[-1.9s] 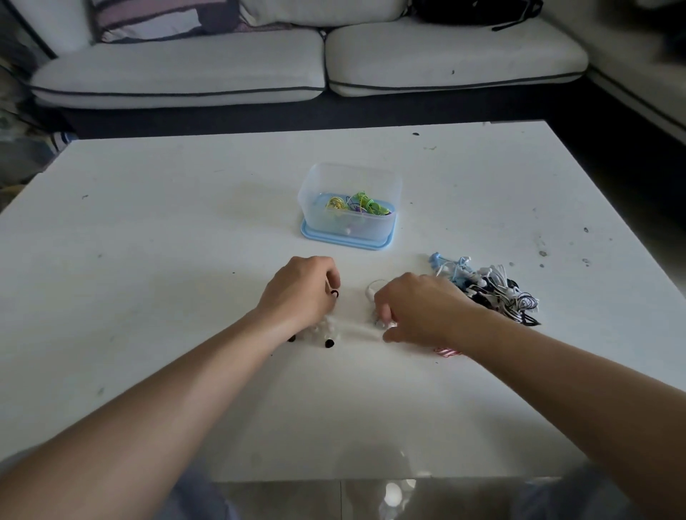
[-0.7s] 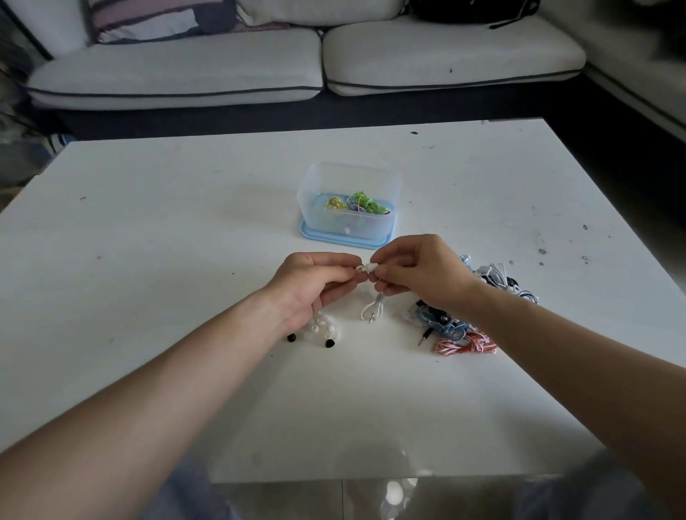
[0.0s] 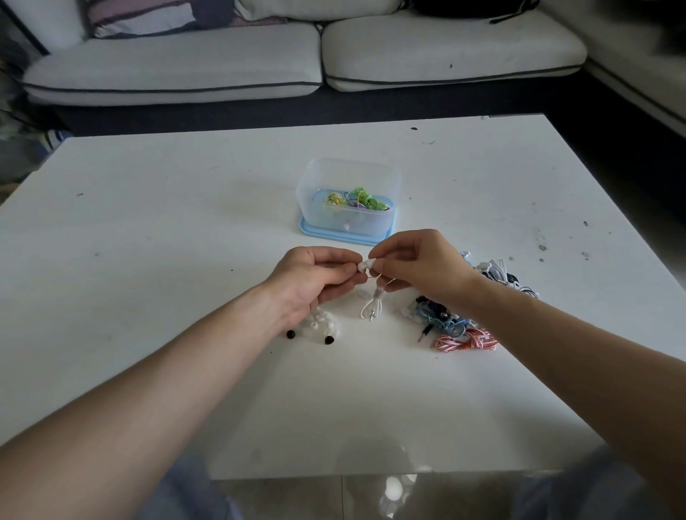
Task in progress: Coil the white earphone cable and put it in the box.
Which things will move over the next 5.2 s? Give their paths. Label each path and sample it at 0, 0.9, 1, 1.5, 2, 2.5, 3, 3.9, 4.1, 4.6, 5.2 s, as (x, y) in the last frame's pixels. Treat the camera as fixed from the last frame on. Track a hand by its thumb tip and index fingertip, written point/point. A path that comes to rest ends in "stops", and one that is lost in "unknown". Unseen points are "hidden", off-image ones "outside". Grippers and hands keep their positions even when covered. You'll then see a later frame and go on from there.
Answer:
white earphones: (374, 297) (374, 298) (374, 298) (376, 298) (376, 296) (384, 299) (369, 263) (352, 210) (349, 200) stops
white earphones: (409, 311) (409, 311) (409, 311) (409, 311) (409, 311) (409, 311) (409, 311) (409, 311) (409, 311) (431, 259) (398, 237)
left hand: (355, 272)/(359, 261) (360, 269)/(362, 257) (360, 270)/(362, 258) (362, 270)/(364, 259) (348, 273)/(360, 267) (398, 315)/(379, 270) (366, 278)/(366, 264) (370, 204)/(380, 201) (406, 254)/(418, 250) (429, 259)/(420, 255) (373, 236)/(373, 232)
right hand: (374, 266)/(373, 262) (372, 262)/(372, 258) (371, 263)/(371, 259) (373, 263)/(371, 259) (371, 261)/(380, 257) (401, 281)/(393, 281) (382, 264)/(383, 258) (433, 187)/(418, 186) (455, 233)/(440, 233) (464, 244)/(425, 233) (405, 250)/(401, 240)

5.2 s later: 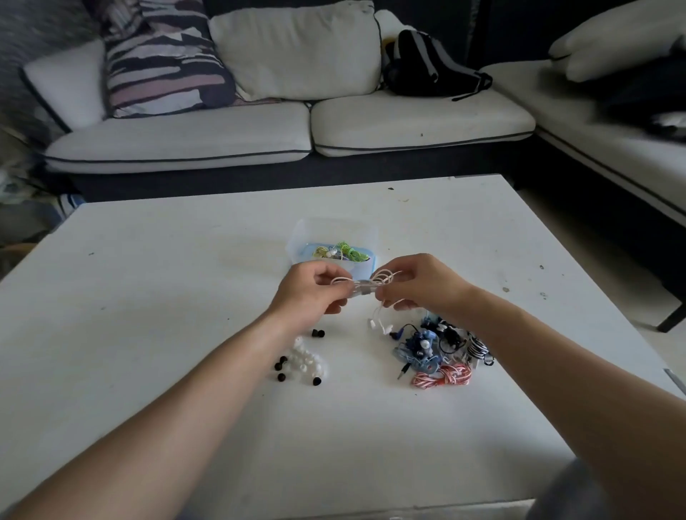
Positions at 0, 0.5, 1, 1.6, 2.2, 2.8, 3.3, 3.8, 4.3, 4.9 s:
white earphones: (367, 285) (322, 275) (367, 337) (353, 337) stops
translucent white ear tip: hidden hidden hidden hidden hidden hidden (334, 324) (336, 317) (337, 316) (343, 311)
left hand: (350, 284)/(350, 281) (306, 280)/(303, 277) (363, 343)/(354, 341) (307, 349)/(316, 347) (311, 345)/(309, 342) (303, 349)/(311, 342) (328, 331)/(331, 318) (334, 326)/(334, 311) (334, 320)/(332, 308) (341, 315)/(341, 304)
right hand: (378, 295)/(374, 286) (393, 301)/(386, 296) (370, 284)/(368, 289) (351, 316)/(349, 310) (348, 321)/(344, 318) (348, 326)/(346, 322) (344, 325)/(345, 319) (342, 321)/(344, 316) (345, 319)/(344, 313) (349, 314)/(347, 309)

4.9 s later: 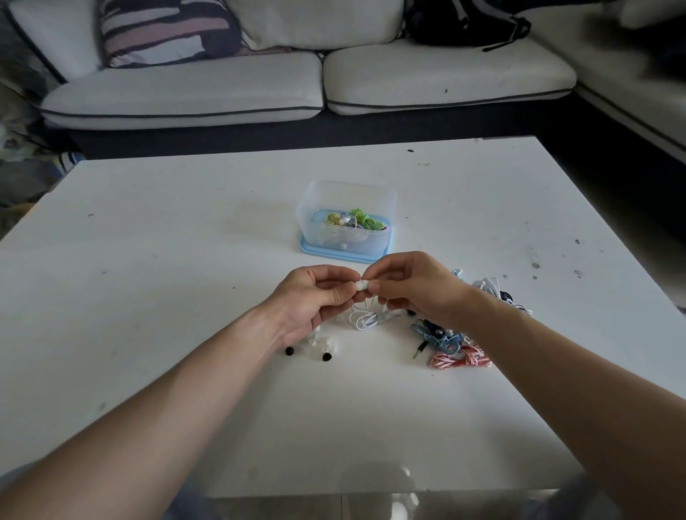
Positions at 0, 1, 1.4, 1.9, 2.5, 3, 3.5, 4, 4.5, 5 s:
left hand: (357, 289)/(357, 277) (357, 289)/(358, 276) (356, 281)/(355, 277) (337, 319)/(346, 317) (352, 285)/(348, 273) (350, 279)/(353, 265) (354, 282)/(354, 266) (355, 281)/(354, 268) stops
right hand: (365, 288)/(364, 283) (366, 288)/(366, 283) (366, 283)/(370, 279) (380, 299)/(391, 292) (378, 272)/(368, 267) (373, 268)/(373, 268) (370, 274)/(369, 272) stops

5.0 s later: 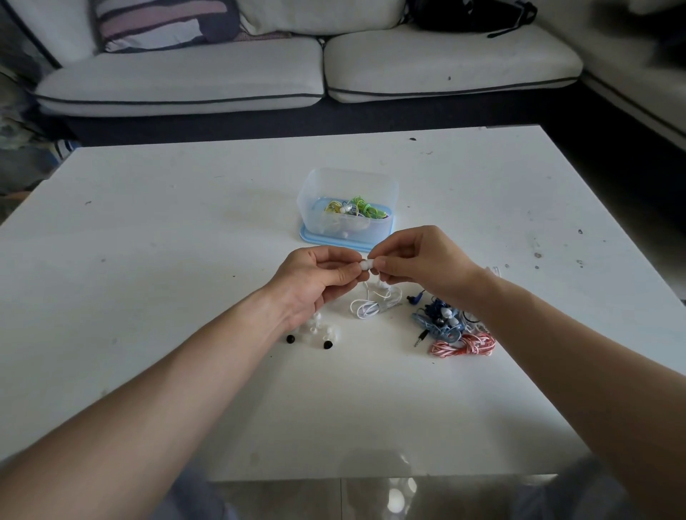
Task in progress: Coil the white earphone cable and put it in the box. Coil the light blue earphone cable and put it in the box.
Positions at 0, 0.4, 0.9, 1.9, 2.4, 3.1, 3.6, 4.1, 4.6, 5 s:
white earphones: (374, 301) (374, 301) (375, 301) (350, 177) (352, 205) stops
light blue earphones: (450, 260) (450, 260) (450, 260) (450, 260) (450, 260) (437, 269) (454, 235) (419, 283) (392, 315) (395, 315)
translucent white ear tip: (364, 265) (365, 267) (379, 264) hidden hidden hidden hidden hidden hidden hidden
left hand: (360, 272)/(358, 259) (360, 274)/(358, 261) (360, 281)/(360, 271) (359, 184)/(349, 172) (349, 198)/(359, 194) (420, 277)/(418, 255) (428, 241)/(427, 237) (352, 247)/(355, 251) (331, 326)/(335, 322) (327, 319)/(337, 317)
right hand: (376, 266)/(373, 263) (373, 268)/(370, 266) (380, 261)/(385, 258) (371, 179)/(365, 167) (424, 190)/(407, 191) (428, 272)/(422, 267) (422, 216)/(424, 215) (384, 237)/(381, 246) (364, 282)/(355, 290) (361, 285)/(357, 290)

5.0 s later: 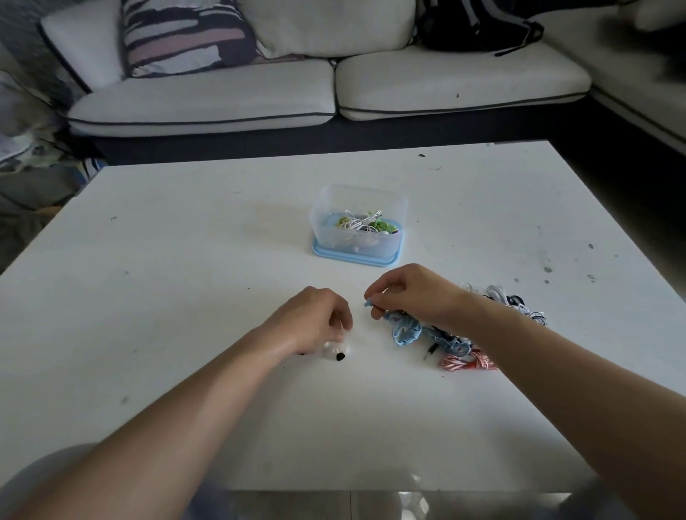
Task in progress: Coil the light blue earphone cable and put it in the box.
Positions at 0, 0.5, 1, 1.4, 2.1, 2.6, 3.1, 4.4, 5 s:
light blue earphones: (404, 328) (400, 327) (394, 311) (394, 310) (398, 309) (400, 308) (403, 308) (397, 305) (391, 308)
translucent white ear tip: hidden hidden (358, 278) (360, 277) (360, 278) (361, 279) (365, 280) (373, 263) hidden
left hand: (338, 332)/(347, 329) (342, 292)/(355, 290) (354, 278)/(358, 273) (357, 279)/(357, 271) (356, 281)/(357, 271) (357, 283)/(359, 272) (362, 283)/(363, 272) (367, 280)/(373, 268) (366, 277)/(366, 264)
right hand: (372, 299)/(367, 303) (367, 299)/(369, 300) (369, 279)/(370, 279) (370, 279)/(370, 278) (369, 277)/(370, 278) (369, 277)/(372, 280) (375, 281)/(374, 280) (382, 265)/(380, 269) (392, 266)/(366, 255)

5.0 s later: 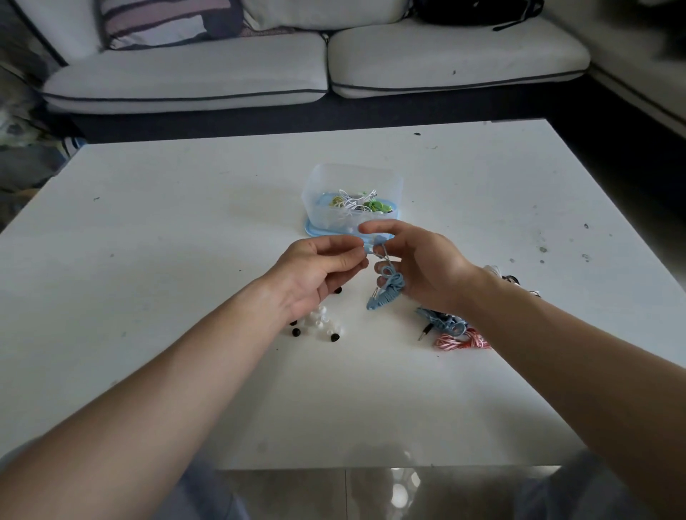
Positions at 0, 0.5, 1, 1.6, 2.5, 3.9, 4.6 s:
light blue earphones: (387, 287) (385, 300) (382, 307) (382, 309) (376, 299) (379, 299) (391, 271)
left hand: (360, 256)/(360, 243) (359, 267)/(353, 256) (346, 272)/(346, 268) (324, 300)/(330, 300) (349, 268)/(346, 259) (353, 264)/(354, 256) (386, 288)/(388, 271)
right hand: (387, 246)/(361, 234) (384, 264)/(363, 255) (357, 266)/(355, 273) (359, 275)/(358, 280) (360, 262)/(357, 266) (363, 260)/(360, 263) (389, 230)/(383, 235)

